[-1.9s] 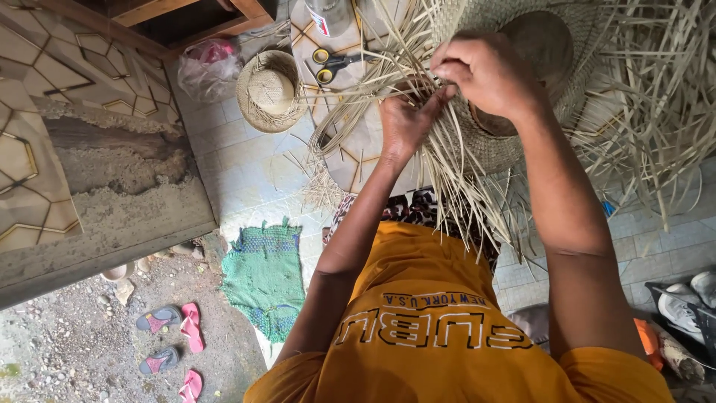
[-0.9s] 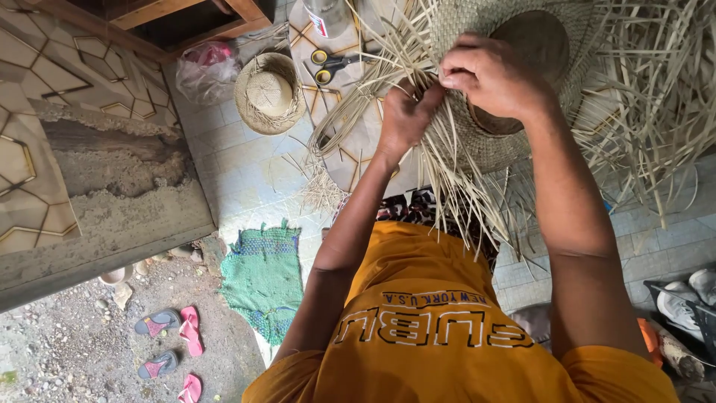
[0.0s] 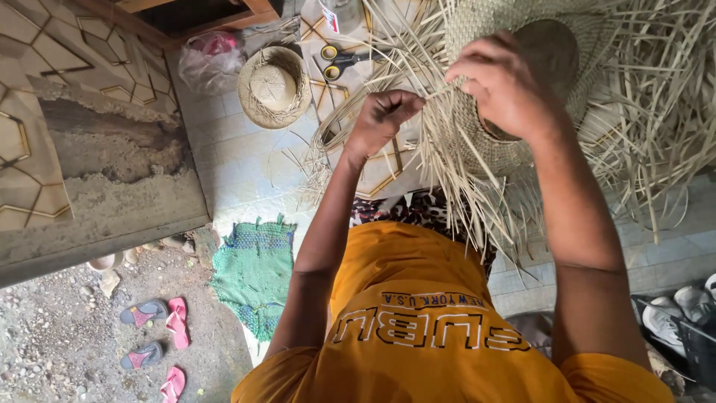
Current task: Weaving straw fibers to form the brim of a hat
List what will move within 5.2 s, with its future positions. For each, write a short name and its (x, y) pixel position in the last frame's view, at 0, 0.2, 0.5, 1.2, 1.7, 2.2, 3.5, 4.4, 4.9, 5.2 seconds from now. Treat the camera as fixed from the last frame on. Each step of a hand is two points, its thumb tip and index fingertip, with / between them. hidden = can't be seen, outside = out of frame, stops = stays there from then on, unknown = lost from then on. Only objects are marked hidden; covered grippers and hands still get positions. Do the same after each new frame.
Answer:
left hand: (423, 103)/(426, 110) (423, 105)/(427, 103) (423, 106)/(428, 99) (414, 104)/(425, 97) (423, 104)/(429, 102) (427, 98)/(423, 113) (436, 100)/(434, 105) (441, 87)/(446, 96) (444, 86)/(439, 107) (455, 95)/(455, 98)
right hand: (463, 90)/(452, 81) (438, 102)/(438, 98) (435, 111)/(423, 84) (429, 97)/(433, 89) (436, 92)/(427, 94) (437, 102)/(431, 102) (441, 84)/(434, 86) (448, 89)/(447, 89) (450, 86)/(458, 84) (450, 77)/(452, 75)

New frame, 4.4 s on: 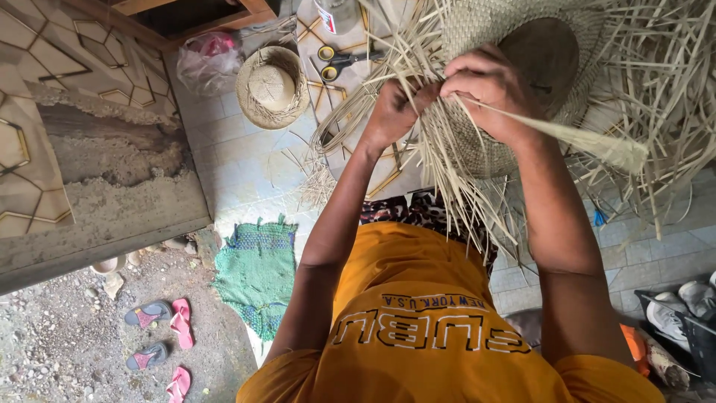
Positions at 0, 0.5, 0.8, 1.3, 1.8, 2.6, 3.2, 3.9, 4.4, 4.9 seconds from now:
large unfinished straw hat on wooden form: (524, 75) (524, 74) (524, 74) (526, 72) (526, 60) (551, 40) (537, 41) (541, 44) (536, 49) (535, 45)
left hand: (438, 89)/(443, 98) (441, 88)/(436, 109) (452, 97)/(452, 100) (449, 89)/(444, 109) (461, 85)/(454, 89) (462, 80)/(436, 98) (447, 86)/(426, 96) (430, 85)/(424, 96) (424, 91)/(429, 87) (425, 91)/(431, 91)
right hand: (445, 90)/(444, 90) (447, 88)/(455, 85) (447, 79)/(449, 77) (453, 111)/(457, 103) (425, 171)/(429, 177) (491, 69)/(470, 55) (424, 96)/(424, 99) (410, 157)/(389, 158) (459, 92)/(448, 68) (435, 96)/(432, 83)

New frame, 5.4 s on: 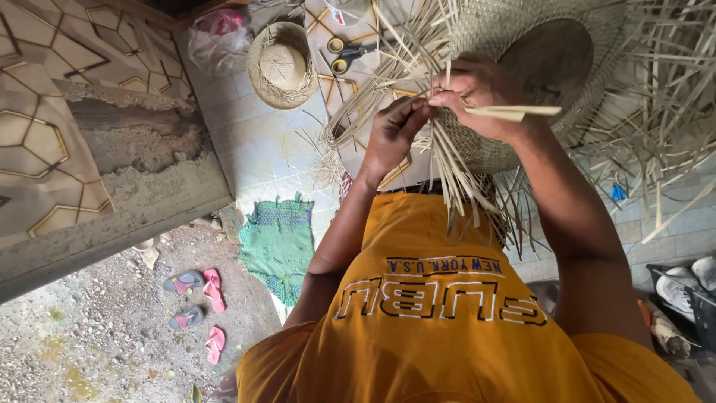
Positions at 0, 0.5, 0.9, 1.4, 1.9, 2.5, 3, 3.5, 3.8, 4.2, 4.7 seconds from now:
left hand: (429, 110)/(438, 109) (424, 114)/(428, 106) (421, 113)/(425, 104) (430, 109)/(435, 114) (432, 106)/(432, 111) (435, 110)/(434, 118) (441, 103)/(440, 115) (445, 104)/(438, 120) (452, 107)/(448, 114) (456, 101)/(457, 111) (432, 101)/(463, 99)
right hand: (433, 98)/(435, 99) (438, 95)/(435, 98) (432, 104)/(448, 105) (440, 113)/(438, 114) (442, 113)/(446, 116) (446, 103)/(442, 106) (447, 101)/(448, 104) (453, 99)/(456, 102) (446, 89)/(455, 78) (457, 85)/(459, 91) (483, 68)/(468, 57)

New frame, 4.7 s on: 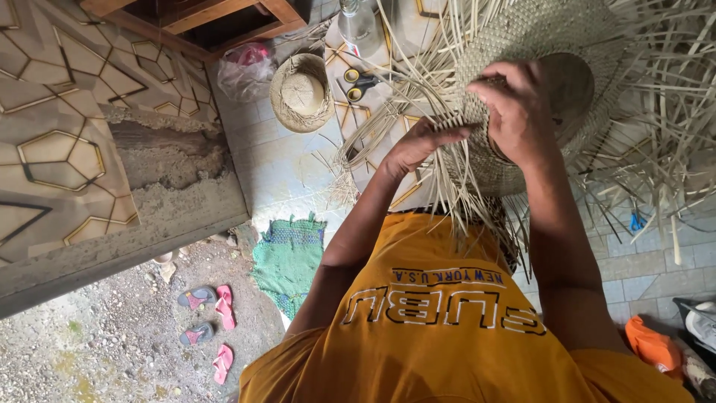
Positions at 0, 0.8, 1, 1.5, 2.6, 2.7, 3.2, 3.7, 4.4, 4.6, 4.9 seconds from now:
left hand: (440, 124)/(470, 121) (464, 120)/(453, 122) (462, 118)/(446, 136) (433, 123)/(428, 135) (438, 129)/(446, 127) (437, 130)/(445, 125) (431, 125)/(434, 125) (440, 129)/(447, 130) (448, 128)/(448, 129) (449, 124)/(448, 132) (453, 125)/(450, 131)
right hand: (487, 93)/(472, 83) (463, 116)/(466, 109) (478, 114)/(476, 116) (397, 170)/(387, 171) (447, 127)/(449, 122) (444, 116)/(450, 117) (450, 117)/(445, 114) (445, 127)/(442, 125) (448, 123)/(447, 118) (444, 115)/(452, 101) (451, 111)/(456, 109)

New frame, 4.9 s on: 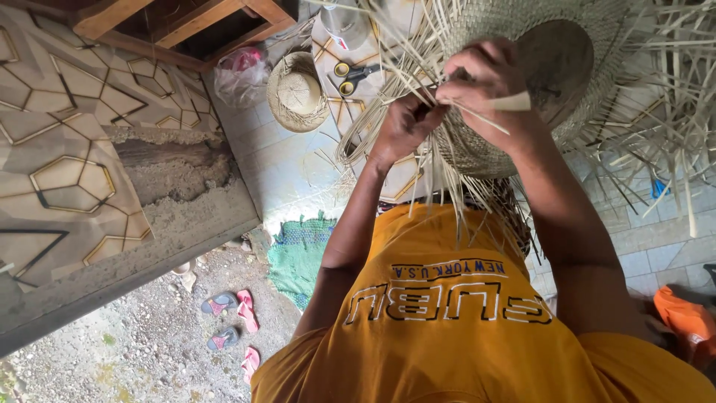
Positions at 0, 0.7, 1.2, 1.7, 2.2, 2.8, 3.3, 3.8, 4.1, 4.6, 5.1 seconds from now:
left hand: (443, 110)/(440, 116) (445, 100)/(432, 120) (447, 99)/(446, 111) (448, 108)/(448, 96) (441, 99)/(437, 110) (427, 100)/(426, 113) (428, 110)/(435, 107) (420, 109)/(423, 104) (421, 109)/(432, 98) (429, 110)/(435, 109) (439, 103)/(440, 107)
right hand: (440, 95)/(445, 93) (445, 95)/(459, 94) (447, 89)/(455, 82) (467, 104)/(462, 93) (447, 102)/(449, 103) (407, 162)/(397, 166) (432, 101)/(429, 93) (433, 102)/(430, 96) (433, 104)/(429, 89) (430, 92)/(430, 98) (434, 83)/(438, 85)

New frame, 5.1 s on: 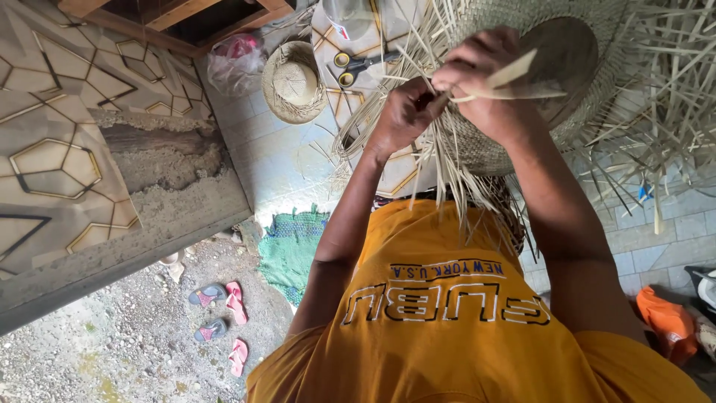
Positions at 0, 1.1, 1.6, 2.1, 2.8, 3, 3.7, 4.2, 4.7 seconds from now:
folded bundle of spare straw strips: (362, 120) (362, 120) (362, 120) (362, 120) (368, 108) (369, 121) (379, 130) stops
left hand: (444, 98)/(446, 103) (455, 92)/(446, 105) (451, 88)/(446, 106) (451, 94)/(451, 86) (354, 138)/(331, 124) (354, 153)/(348, 141) (334, 164)/(334, 157) (395, 105)/(385, 99) (403, 12)/outside
right hand: (440, 78)/(444, 80) (453, 75)/(455, 66) (454, 77)/(462, 79) (421, 169)/(413, 137) (393, 186)/(409, 178) (397, 183)/(411, 177) (398, 186)/(410, 179) (399, 190)/(407, 186) (411, 192)/(410, 193)

